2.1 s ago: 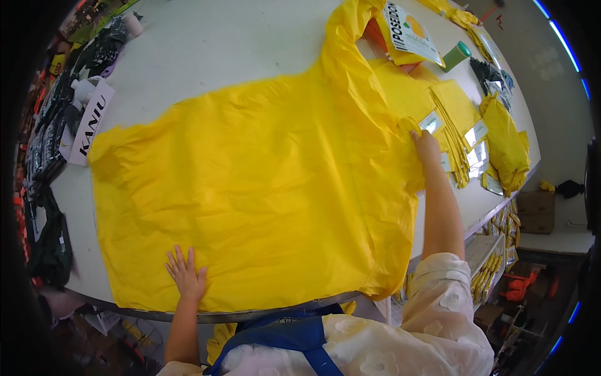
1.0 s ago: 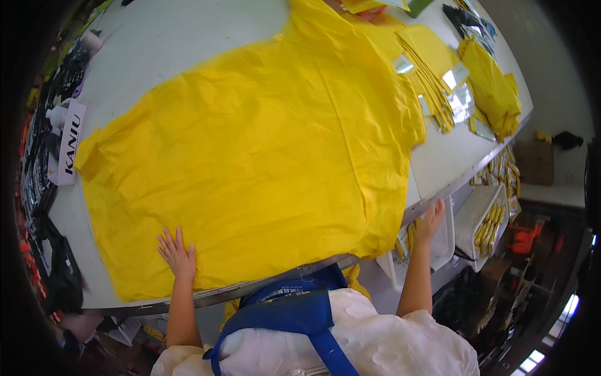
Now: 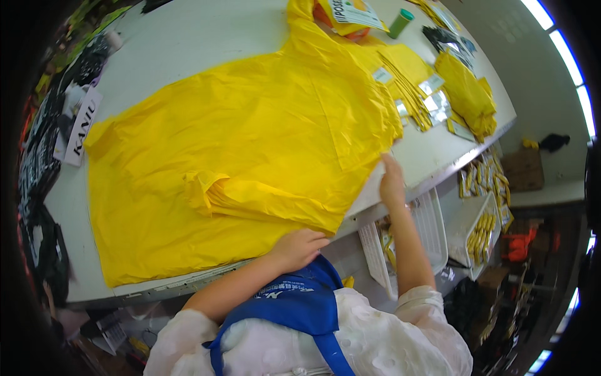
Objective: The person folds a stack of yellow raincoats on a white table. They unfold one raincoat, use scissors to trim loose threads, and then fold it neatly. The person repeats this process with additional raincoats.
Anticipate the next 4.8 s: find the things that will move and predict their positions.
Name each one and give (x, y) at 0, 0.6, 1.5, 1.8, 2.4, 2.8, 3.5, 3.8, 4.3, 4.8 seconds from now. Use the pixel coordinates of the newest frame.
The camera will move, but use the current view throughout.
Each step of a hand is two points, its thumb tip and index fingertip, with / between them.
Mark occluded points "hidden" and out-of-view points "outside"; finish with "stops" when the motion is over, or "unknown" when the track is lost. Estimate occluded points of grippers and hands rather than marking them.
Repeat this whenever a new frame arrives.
yellow raincoat: (254, 155) (250, 157) (211, 168) (209, 168) (219, 166) (219, 168) (207, 186) (206, 189) (233, 182) (258, 176)
left hand: (311, 248)/(319, 233) (178, 253)/(171, 238) (189, 235)/(191, 216) (239, 238)/(213, 215) (189, 250)/(185, 235) (172, 244)/(163, 233) (148, 276)/(146, 281) (142, 283)/(137, 284) (159, 223)/(140, 214) (210, 227)/(202, 210)
right hand: (385, 176)/(379, 159) (368, 140)/(371, 134) (231, 220)/(221, 214) (244, 218)/(241, 201) (300, 223)/(290, 210) (303, 220)/(293, 208) (353, 216)/(344, 206) (350, 220)/(339, 212) (320, 136)/(328, 136) (399, 162)/(396, 153)

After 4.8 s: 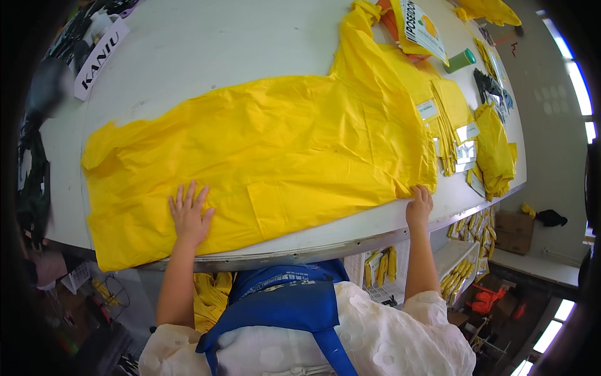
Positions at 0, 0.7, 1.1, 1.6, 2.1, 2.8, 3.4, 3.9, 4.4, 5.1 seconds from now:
yellow raincoat: (272, 164) (222, 185) (203, 186) (217, 168) (191, 185) (237, 170) (253, 147) (274, 160) (259, 163) (208, 172)
left hand: (211, 209)/(206, 189) (217, 224)/(211, 202) (106, 223)/(94, 217) (85, 161)/(92, 159) (44, 227)/(41, 215) (318, 147)/(328, 119) (334, 151)/(338, 132) (326, 100)/(317, 99) (261, 96)/(262, 72) (226, 166)/(220, 151)
right hand: (415, 197)/(415, 188) (296, 201)/(294, 176) (301, 197)/(302, 175) (353, 83)/(367, 71) (415, 68)/(419, 71) (380, 44)/(390, 45) (312, 146)/(309, 115) (391, 156)/(387, 144) (375, 150)/(374, 143) (252, 172)/(253, 136)

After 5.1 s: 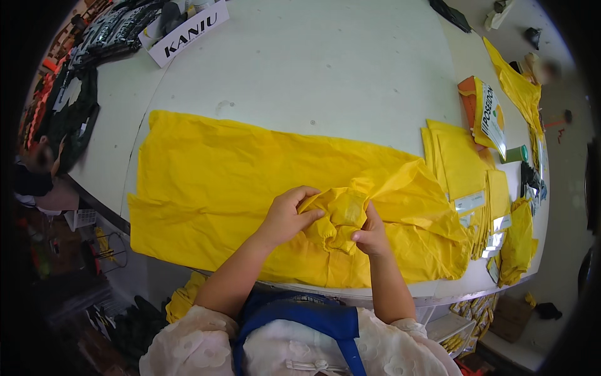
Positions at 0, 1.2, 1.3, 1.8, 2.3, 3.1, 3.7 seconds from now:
yellow raincoat: (300, 211) (311, 205) (310, 206) (303, 208) (287, 247) (326, 249) (275, 246)
left hand: (320, 213)/(317, 195) (264, 150)/(261, 146) (270, 144)/(264, 142) (255, 143)/(259, 131) (236, 272)/(234, 264) (279, 277)/(283, 259) (236, 251)/(225, 232)
right hand: (346, 229)/(351, 193) (404, 178)/(409, 163) (403, 172)/(405, 157) (415, 167)/(413, 158) (410, 279)/(410, 279) (456, 235)/(455, 232) (331, 285)/(334, 263)

